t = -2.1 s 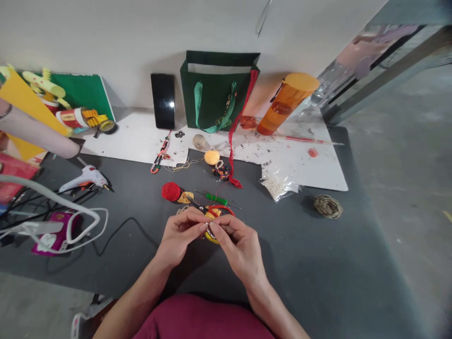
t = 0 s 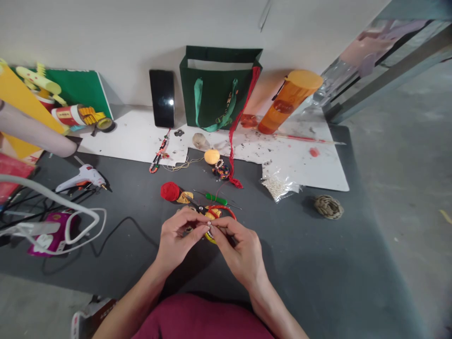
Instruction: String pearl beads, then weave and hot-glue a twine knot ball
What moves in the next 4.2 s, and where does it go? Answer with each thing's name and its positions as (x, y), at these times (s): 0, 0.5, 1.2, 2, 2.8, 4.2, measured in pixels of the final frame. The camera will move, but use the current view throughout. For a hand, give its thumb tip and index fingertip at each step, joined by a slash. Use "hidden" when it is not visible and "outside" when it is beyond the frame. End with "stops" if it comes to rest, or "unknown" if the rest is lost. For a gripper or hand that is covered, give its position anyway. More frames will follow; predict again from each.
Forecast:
left hand: (208, 225)/(210, 223) (206, 225)/(209, 222) (207, 225)/(210, 222) (208, 227)/(213, 224) (209, 226)/(212, 224) (210, 225)/(209, 233)
right hand: (211, 226)/(206, 229) (211, 227)/(205, 230) (212, 227)/(206, 230) (217, 223)/(214, 235) (214, 221)/(213, 225) (224, 220)/(216, 221)

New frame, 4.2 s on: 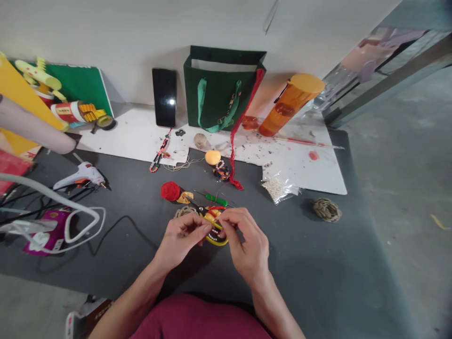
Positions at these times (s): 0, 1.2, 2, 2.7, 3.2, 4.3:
string of white pearl beads: (213, 238) (226, 265) (186, 256) (180, 251) (180, 251) (186, 240)
left hand: (211, 226)/(209, 234) (236, 264)/(245, 243) (181, 256)/(189, 259) outside (160, 296)/(175, 278) (181, 241)/(182, 242)
right hand: (225, 221)/(217, 222) outside (233, 219)/(231, 217) (226, 203)/(225, 204) (214, 198)/(212, 194) (195, 235)/(194, 241)

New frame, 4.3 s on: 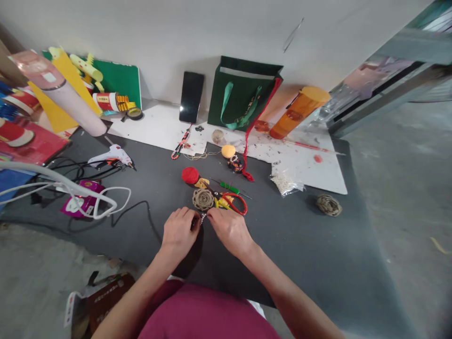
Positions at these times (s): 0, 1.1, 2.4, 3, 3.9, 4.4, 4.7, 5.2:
string of white pearl beads: (202, 218) (204, 216) (205, 216) (199, 203) (192, 204) (192, 206) (192, 208) (204, 209)
left hand: (197, 219)/(198, 221) (203, 218)/(207, 222) (208, 213)/(205, 227) (196, 203)/(202, 202) (194, 206)/(199, 201) (191, 199)/(200, 208) (190, 200)/(198, 212) (197, 207)/(202, 210)
right hand: (211, 214)/(209, 220) (207, 215)/(208, 219) (209, 213)/(207, 216) (206, 199)/(205, 203) (200, 200)/(199, 205) (198, 206)/(190, 202) (201, 206)/(189, 203) (205, 206)/(194, 206)

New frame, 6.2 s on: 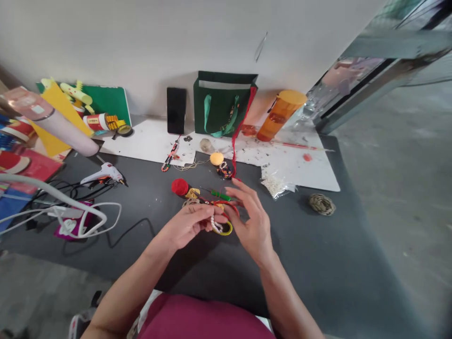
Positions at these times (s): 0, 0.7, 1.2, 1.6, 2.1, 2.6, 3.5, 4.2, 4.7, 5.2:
string of white pearl beads: (215, 225) (212, 211) (210, 209) (208, 210) (206, 211) stops
left hand: (216, 210)/(220, 214) (207, 201)/(211, 201) (204, 200)/(208, 197) (205, 200)/(211, 202) (202, 198)/(206, 203) stops
right hand: (231, 206)/(224, 198) (215, 212)/(217, 215) (213, 212)/(213, 218) (210, 214)/(211, 217) (209, 215)/(208, 219) (210, 217)/(203, 217) (211, 215)/(206, 218) (208, 218)/(208, 216) (211, 216)/(206, 215) (208, 219)/(205, 215)

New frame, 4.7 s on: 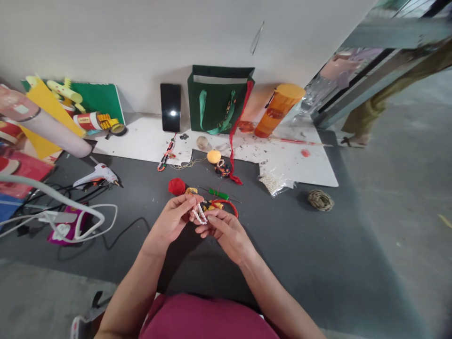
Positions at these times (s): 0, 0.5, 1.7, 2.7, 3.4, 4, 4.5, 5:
right hand: (209, 217)/(203, 216) (205, 220)/(203, 216) (206, 219)/(206, 218) (203, 222)/(205, 220) (205, 219)/(204, 221) (203, 222)/(203, 219) (200, 224)/(203, 221) (206, 218)/(204, 221)

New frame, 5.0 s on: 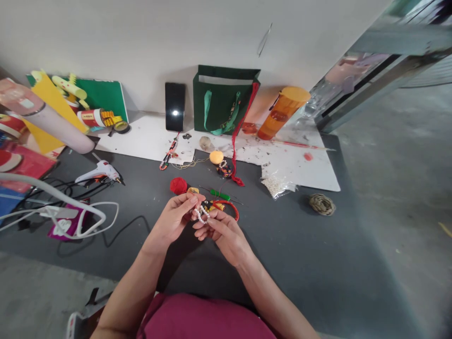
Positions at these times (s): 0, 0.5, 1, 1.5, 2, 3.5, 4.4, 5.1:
right hand: (209, 218)/(206, 221) (207, 220)/(203, 220) (208, 218)/(203, 220) (206, 220)/(202, 220) (207, 216)/(203, 223) (201, 223)/(200, 222) stops

